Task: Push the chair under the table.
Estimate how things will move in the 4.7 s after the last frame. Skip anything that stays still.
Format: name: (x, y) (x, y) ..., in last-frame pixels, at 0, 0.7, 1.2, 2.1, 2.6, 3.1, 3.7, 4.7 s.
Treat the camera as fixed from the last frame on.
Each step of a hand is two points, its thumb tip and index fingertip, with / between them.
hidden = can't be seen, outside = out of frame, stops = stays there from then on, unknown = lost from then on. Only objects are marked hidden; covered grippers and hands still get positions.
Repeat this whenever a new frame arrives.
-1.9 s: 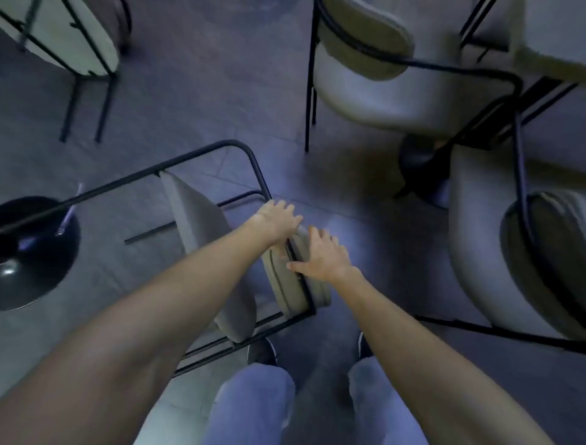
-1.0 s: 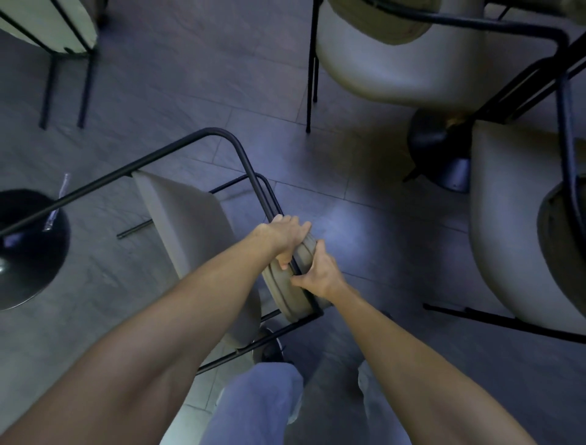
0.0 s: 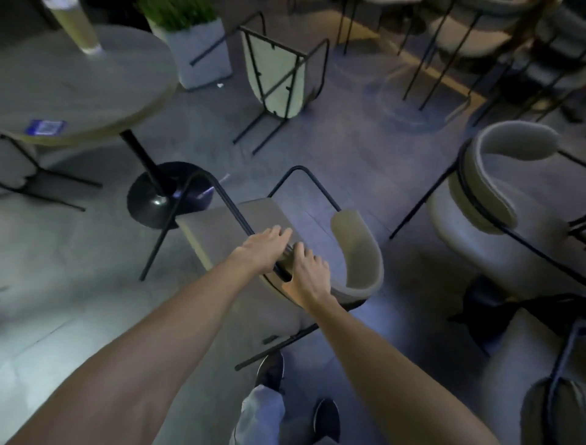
beige padded chair with black metal frame: (261, 257) (222, 265) (191, 287) (186, 290) (183, 283) (177, 258) (170, 225) (167, 203)
left hand: (269, 266)/(284, 240) (187, 317)/(185, 294) (145, 380)/(157, 370) (206, 396)/(204, 372) (189, 390)/(196, 363) (143, 354)/(156, 329) (126, 290)/(132, 272) (108, 252)/(115, 236)
right hand: (283, 276)/(297, 252) (204, 347)/(202, 301) (182, 386)/(183, 377) (241, 355)/(234, 346) (228, 349)/(226, 341) (188, 325)/(187, 319) (166, 269)/(163, 259) (145, 239)/(142, 226)

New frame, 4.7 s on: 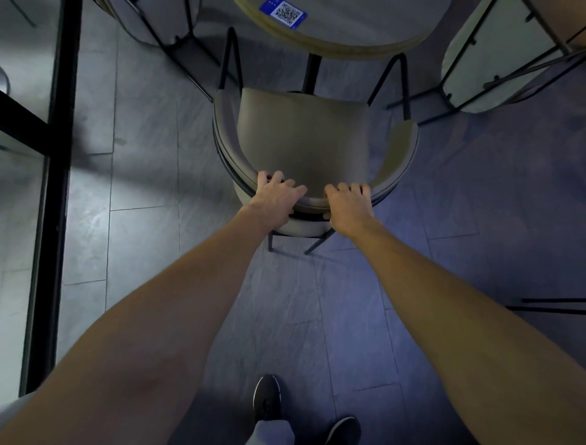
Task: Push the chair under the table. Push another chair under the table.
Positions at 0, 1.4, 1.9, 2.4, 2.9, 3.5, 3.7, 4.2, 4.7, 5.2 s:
beige padded chair with black metal frame: (305, 145) (305, 159) stops
left hand: (289, 207)/(301, 190) (262, 148)/(251, 129) outside outside outside outside outside outside outside outside
right hand: (330, 212)/(331, 193) (279, 164)/(290, 133) outside outside outside outside outside outside outside outside

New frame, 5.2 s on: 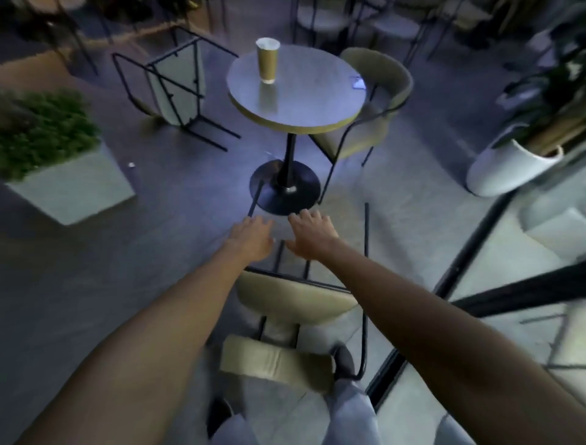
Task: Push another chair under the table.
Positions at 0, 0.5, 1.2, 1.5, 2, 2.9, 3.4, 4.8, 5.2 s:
beige padded chair with black metal frame: (293, 298) (293, 298) (293, 298) (293, 298) (288, 294) (286, 293) (272, 292) (265, 244) (273, 224)
left hand: (273, 237)/(269, 225) (271, 332)/(271, 320) (266, 373)/(270, 352) (263, 382)/(268, 360) (261, 371)/(274, 353) (246, 364)/(266, 348) (220, 372)/(247, 353) (224, 302)/(247, 291) (254, 279)/(258, 257)
right hand: (288, 240)/(294, 220) (296, 342)/(308, 319) (271, 374)/(277, 355) (275, 381)/(280, 356) (279, 378)/(279, 354) (271, 377)/(273, 351) (250, 394)/(257, 358) (270, 318)/(265, 302) (277, 280)/(276, 263)

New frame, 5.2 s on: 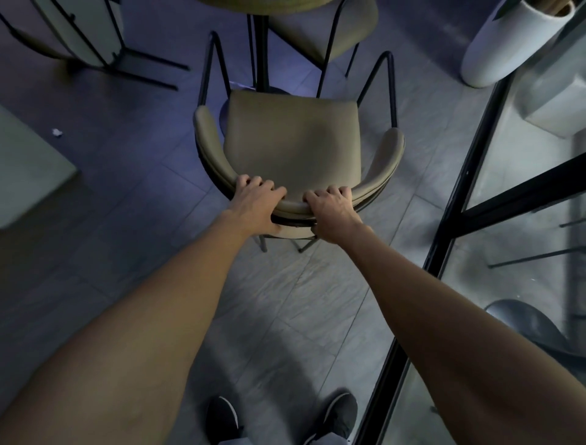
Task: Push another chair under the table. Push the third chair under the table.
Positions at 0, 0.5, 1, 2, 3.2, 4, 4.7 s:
beige padded chair with black metal frame: (293, 145) (290, 129) (292, 131) (277, 125) (248, 89) (248, 84) (248, 84)
left hand: (285, 228)/(280, 198) (289, 201)/(281, 177) (291, 198)/(277, 178) (289, 189)/(271, 173) (239, 139)/(230, 121) (276, 7)/(261, 1) outside
right hand: (316, 222)/(308, 201) (316, 194)/(310, 178) (315, 194)/(308, 179) (311, 188)/(300, 171) (264, 139)/(258, 123) (285, 31)/(282, 4) outside

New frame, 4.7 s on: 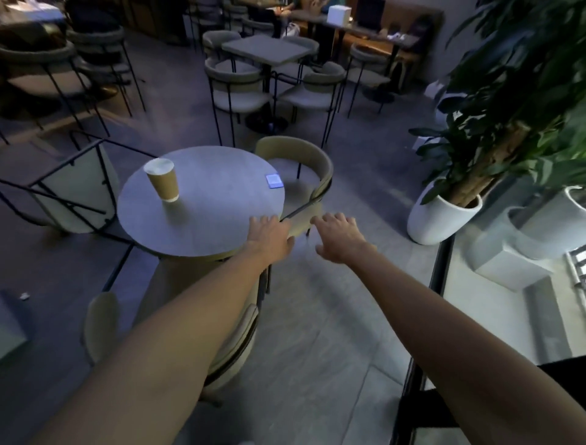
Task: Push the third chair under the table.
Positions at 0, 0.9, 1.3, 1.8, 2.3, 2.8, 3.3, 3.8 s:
left hand: (293, 236)/(283, 229) (361, 129)/(352, 128) (347, 107)/(338, 107) (292, 90)/(283, 93) (246, 84)/(239, 88) (198, 70)/(191, 75) (122, 60)/(115, 66) (53, 63)/(47, 71)
right hand: (316, 246)/(314, 220) (370, 135)/(369, 125) (350, 106)/(346, 98) (301, 85)/(294, 79) (256, 76)/(245, 71) (206, 66)/(194, 63) (126, 50)/(111, 45) (51, 55)/(34, 54)

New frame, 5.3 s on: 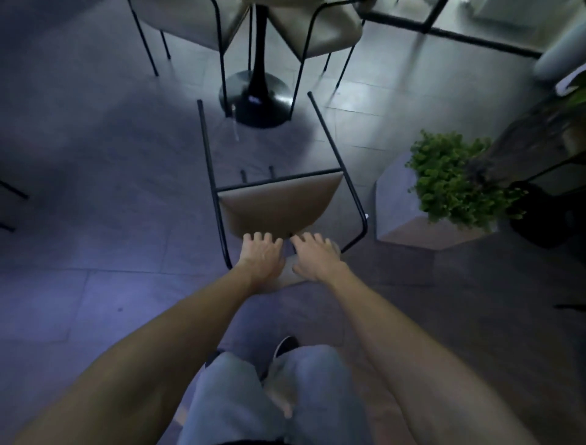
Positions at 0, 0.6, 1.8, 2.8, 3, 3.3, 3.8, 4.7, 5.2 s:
beige padded chair with black metal frame: (279, 204) (279, 204) (272, 197) (264, 192) (262, 196) (258, 185) (252, 157) (247, 143) (260, 126)
left hand: (283, 256)/(273, 246) (282, 290)/(277, 275) (272, 283)/(277, 267) (252, 319)/(268, 284) (248, 317)/(265, 285) (238, 286)/(260, 264) (245, 229)/(244, 207) (253, 199)/(248, 183) (262, 175)/(256, 160)
right hand: (295, 264)/(296, 241) (296, 282)/(291, 266) (290, 280)/(281, 265) (293, 317)/(279, 285) (291, 316)/(278, 288) (285, 289)/(273, 269) (277, 223)/(273, 215) (277, 190)/(274, 188) (286, 167)/(284, 165)

